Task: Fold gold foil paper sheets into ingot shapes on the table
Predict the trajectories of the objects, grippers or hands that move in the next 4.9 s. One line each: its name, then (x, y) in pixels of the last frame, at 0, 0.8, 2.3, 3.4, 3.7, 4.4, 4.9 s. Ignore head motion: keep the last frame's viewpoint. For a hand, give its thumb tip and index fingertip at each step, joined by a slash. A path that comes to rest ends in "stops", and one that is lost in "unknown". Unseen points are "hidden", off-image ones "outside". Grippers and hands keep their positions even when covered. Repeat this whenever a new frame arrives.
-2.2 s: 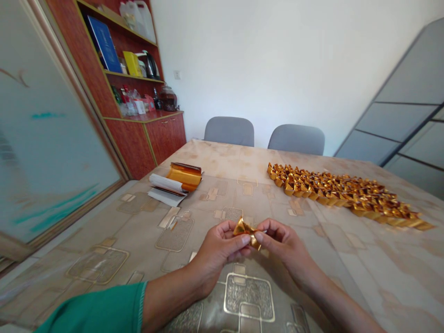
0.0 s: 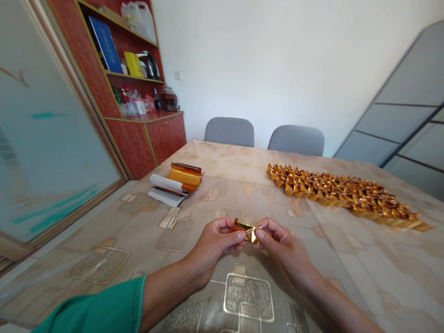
gold foil paper ingot: (247, 231) (250, 231) (254, 240) (257, 248) (257, 252) (250, 249) (249, 252)
left hand: (250, 234)/(241, 233) (252, 237)/(249, 233) (254, 240)/(252, 239) unknown
right hand: (256, 232)/(258, 240) (256, 238)/(260, 241) (267, 225)/(254, 236) (263, 237)/(257, 246) (263, 239)/(260, 247) (261, 243)/(259, 250) (259, 250)/(253, 250)

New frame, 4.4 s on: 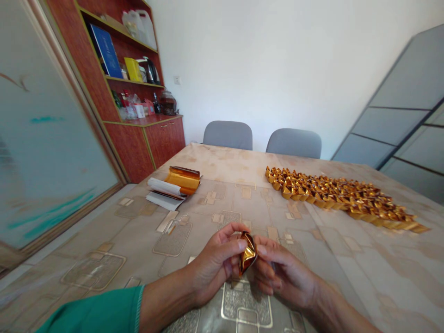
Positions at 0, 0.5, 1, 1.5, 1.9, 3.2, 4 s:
gold foil paper ingot: (248, 253) (247, 256) (250, 250) (256, 230) (247, 244) (246, 257) (248, 253)
left hand: (250, 243)/(245, 233) (251, 244)/(248, 242) (252, 249)/(251, 236) (247, 241)/(250, 226) (246, 243)/(248, 223) (249, 244)/(248, 238) (250, 245)/(249, 235)
right hand: (258, 247)/(257, 254) (256, 254)/(251, 254) (259, 249)/(251, 249) (264, 240)/(256, 234) (262, 251)/(253, 251) (253, 250)/(251, 253) (256, 248)/(254, 257)

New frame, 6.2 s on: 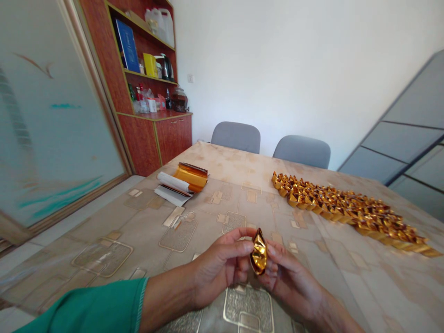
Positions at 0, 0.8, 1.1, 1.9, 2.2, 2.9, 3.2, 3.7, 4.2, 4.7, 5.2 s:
gold foil paper ingot: (259, 253) (260, 238) (267, 241) (264, 242) (265, 243) (343, 212) (385, 231) (373, 227) (377, 230) (361, 227) (361, 227)
left hand: (254, 246)/(256, 235) (253, 239)/(250, 224) (255, 239)/(251, 226) (256, 243)/(249, 228) (256, 243)/(250, 230) (249, 230)/(249, 226) (250, 239)/(250, 233) (249, 239)/(250, 235) (251, 241)/(252, 236) (251, 240)/(251, 235) (206, 182)/(203, 179)
right hand: (267, 248)/(259, 250) (271, 237)/(262, 234) (276, 245)/(261, 239) (259, 257)/(259, 249) (257, 258)/(256, 245) (310, 215)/(307, 212) (351, 229)/(357, 233) (356, 231)/(354, 231) (359, 233)/(357, 235) (363, 235)/(362, 230) (364, 236)/(355, 234)

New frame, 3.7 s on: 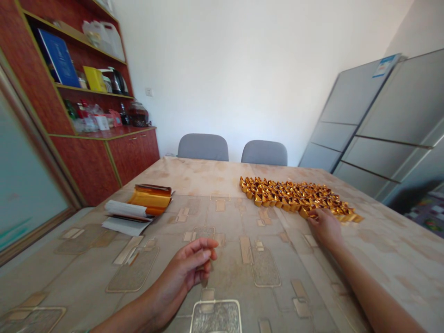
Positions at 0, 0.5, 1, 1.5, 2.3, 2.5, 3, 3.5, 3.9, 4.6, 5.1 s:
gold foil sheet with white back: (150, 199) (150, 199) (150, 199) (150, 199) (150, 199) (147, 198) (148, 199) (149, 199) (147, 198) (155, 191) (220, 261)
left hand: (212, 253)/(215, 247) (214, 254)/(216, 248) (212, 253)/(215, 248) (162, 203)/(160, 199) (155, 212)/(159, 208) (156, 211)/(158, 222) (149, 212)/(152, 219) (139, 206)/(146, 205) (134, 206)/(142, 198) (158, 206)/(164, 206) (218, 299)/(207, 306)
right hand: (309, 217)/(309, 217) (312, 218)/(311, 220) (314, 219)/(314, 215) (315, 220)/(310, 219) (307, 219)/(304, 219) (293, 221)/(290, 219) (222, 264)/(210, 275) (224, 254)/(220, 261) (224, 253)/(221, 259) (223, 240)/(221, 239) (231, 238)/(235, 216)

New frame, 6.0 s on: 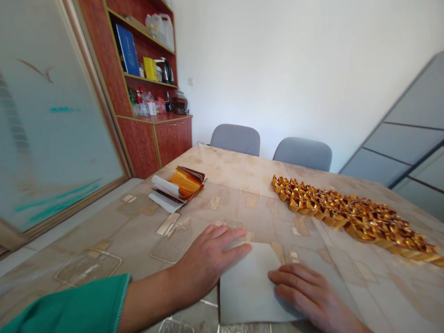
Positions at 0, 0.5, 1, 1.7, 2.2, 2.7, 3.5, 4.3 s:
gold foil sheet with white back: (253, 282) (254, 269) (250, 266) (247, 263) (246, 266) (248, 265) (248, 265) (246, 258)
left hand: (235, 264)/(248, 254) (231, 275)/(235, 270) (230, 265)/(239, 262) (228, 266)/(241, 255) unknown
right hand: (282, 296)/(267, 294) (271, 262)/(268, 274) (265, 261)/(266, 256) (263, 257)/(268, 260) (264, 254)/(267, 260) (264, 251)/(268, 253) (275, 306)/(266, 286) (237, 287)/(237, 286)

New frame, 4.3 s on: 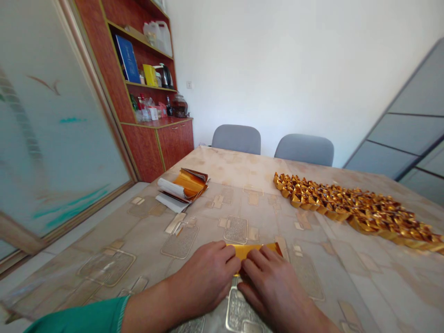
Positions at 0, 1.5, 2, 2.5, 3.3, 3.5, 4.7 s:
gold foil sheet with white back: (250, 253) (247, 257) stops
left hand: (234, 276)/(234, 277) (229, 271)/(224, 272) (227, 270)/(221, 273) (219, 263)/(216, 267) (225, 267)/(221, 270) (222, 267)/(220, 270) (214, 313)/(228, 267)
right hand: (242, 280)/(242, 278) (246, 267)/(252, 285) (248, 265)/(253, 277) (250, 266)/(250, 274) (244, 266)/(249, 276) (244, 267)/(249, 275) (246, 267)/(249, 270)

